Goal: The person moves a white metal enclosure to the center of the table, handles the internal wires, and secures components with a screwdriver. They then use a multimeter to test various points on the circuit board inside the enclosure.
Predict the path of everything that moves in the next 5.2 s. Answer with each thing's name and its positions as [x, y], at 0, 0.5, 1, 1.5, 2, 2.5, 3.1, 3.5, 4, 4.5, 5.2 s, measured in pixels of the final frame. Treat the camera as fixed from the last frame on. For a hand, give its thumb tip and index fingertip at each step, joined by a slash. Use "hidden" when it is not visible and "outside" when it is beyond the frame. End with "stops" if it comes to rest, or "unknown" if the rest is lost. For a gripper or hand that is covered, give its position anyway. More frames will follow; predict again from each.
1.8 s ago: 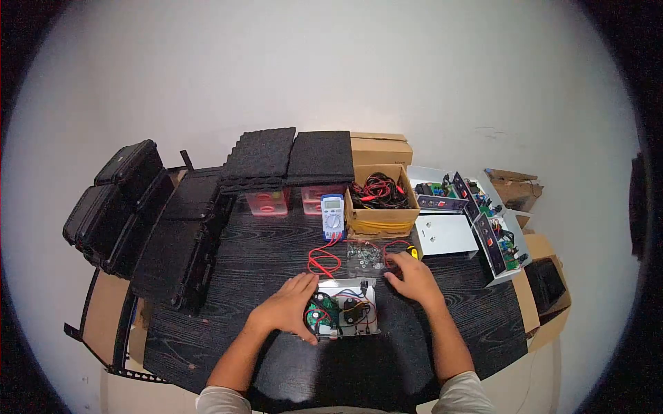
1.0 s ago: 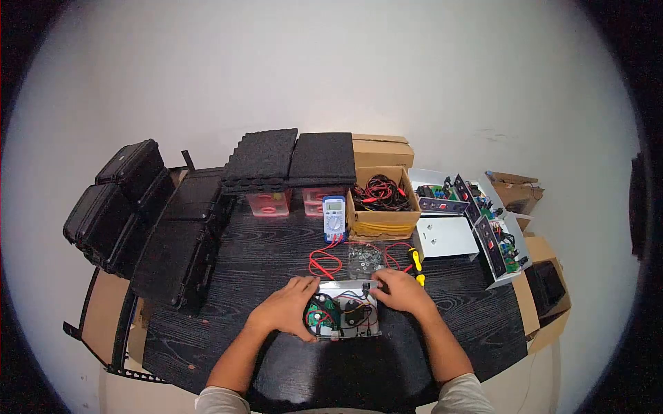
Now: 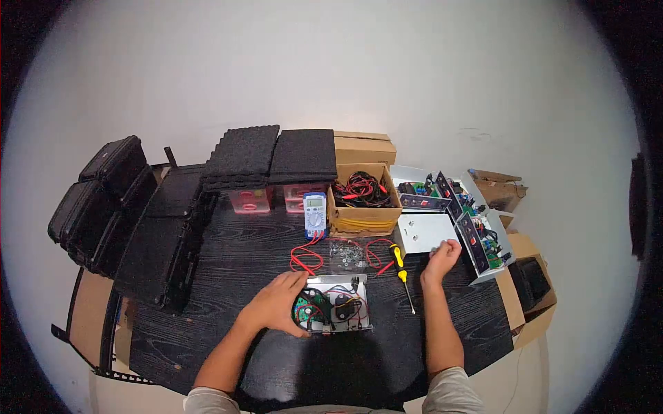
red multimeter probe: [385, 268] [385, 268] [385, 268] [385, 268] [380, 268] [386, 246] [395, 244] [392, 245] [389, 245] [396, 246] [390, 258]
right hand: [443, 240]/[446, 239] [433, 241]/[429, 240] [437, 242]/[433, 239] [438, 248]/[432, 251] [377, 273]/[384, 271] [388, 254]/[389, 243] [392, 253]/[390, 249] [389, 254]/[388, 249] [386, 255]/[385, 251] [390, 253]/[389, 253] [388, 254]/[387, 257]

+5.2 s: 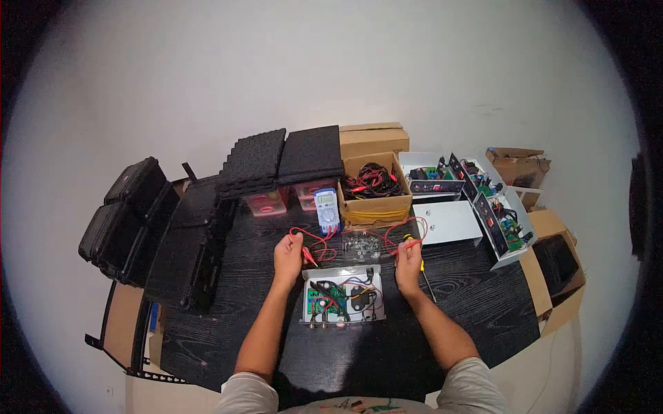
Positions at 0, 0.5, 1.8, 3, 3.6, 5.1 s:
red multimeter probe: [308, 255] [308, 273] [296, 284] [301, 287] stops
red multimeter probe: [404, 247] [403, 253] [355, 272] stops
left hand: [301, 233]/[303, 244] [313, 272]/[310, 264] [297, 281]/[297, 280] [311, 284]/[308, 283] stops
right hand: [401, 243]/[401, 246] [400, 249]/[398, 250] [346, 281]/[346, 277] [349, 280]/[349, 275] [345, 282]/[347, 278] [344, 283]/[345, 280]

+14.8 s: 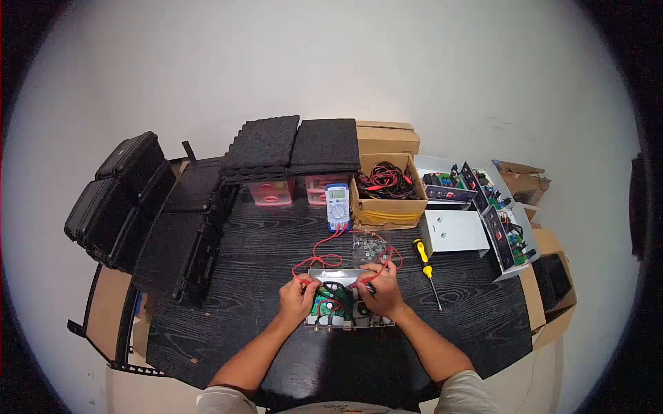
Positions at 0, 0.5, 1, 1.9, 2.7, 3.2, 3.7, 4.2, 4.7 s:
red multimeter probe: [306, 283] [305, 283] [305, 284] [305, 285] [307, 283] [306, 284] [299, 282] [296, 262] [307, 258]
red multimeter probe: [366, 280] [365, 281] [365, 281] [367, 282] [366, 281] [368, 281] [382, 279] [411, 239] [403, 241]
left hand: [315, 282]/[310, 282] [315, 282]/[311, 283] [316, 283]/[311, 283] [315, 283]/[312, 283] [317, 283]/[313, 283] [317, 283]/[314, 284] [306, 279]/[306, 279] [296, 264]/[298, 260] [303, 268]/[294, 250]
right hand: [358, 285]/[360, 283] [356, 286]/[359, 284] [356, 288]/[358, 285] [356, 291]/[356, 285] [356, 288]/[358, 285] [356, 289]/[358, 286] [369, 281]/[370, 280] [408, 249]/[407, 244] [400, 251]/[403, 249]

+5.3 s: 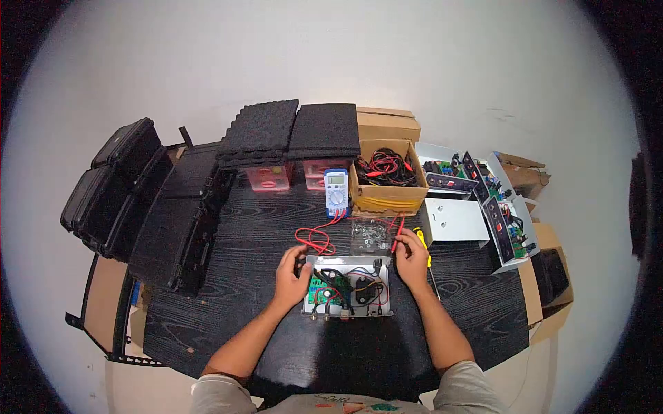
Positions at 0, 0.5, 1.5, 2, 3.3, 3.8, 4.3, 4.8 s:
red multimeter probe: [315, 246] [315, 246] [315, 246] [315, 246] [315, 246] [308, 249] [291, 264] [283, 268]
red multimeter probe: [397, 239] [407, 237] [407, 237] [407, 237] [412, 230] [407, 227] [402, 227] [393, 232]
left hand: [308, 263]/[305, 246] [310, 264]/[310, 253] [305, 259]/[311, 249] [317, 228]/[312, 229] [334, 198]/[325, 186] [311, 230]/[297, 237] [270, 252]/[283, 258] [289, 268]/[288, 262]
right hand: [401, 242]/[399, 236] [392, 252]/[391, 250] [400, 243]/[396, 245] [394, 247]/[395, 250] [402, 241]/[403, 244] [401, 242]/[402, 239] [408, 240]/[407, 232] [399, 243]/[399, 241]

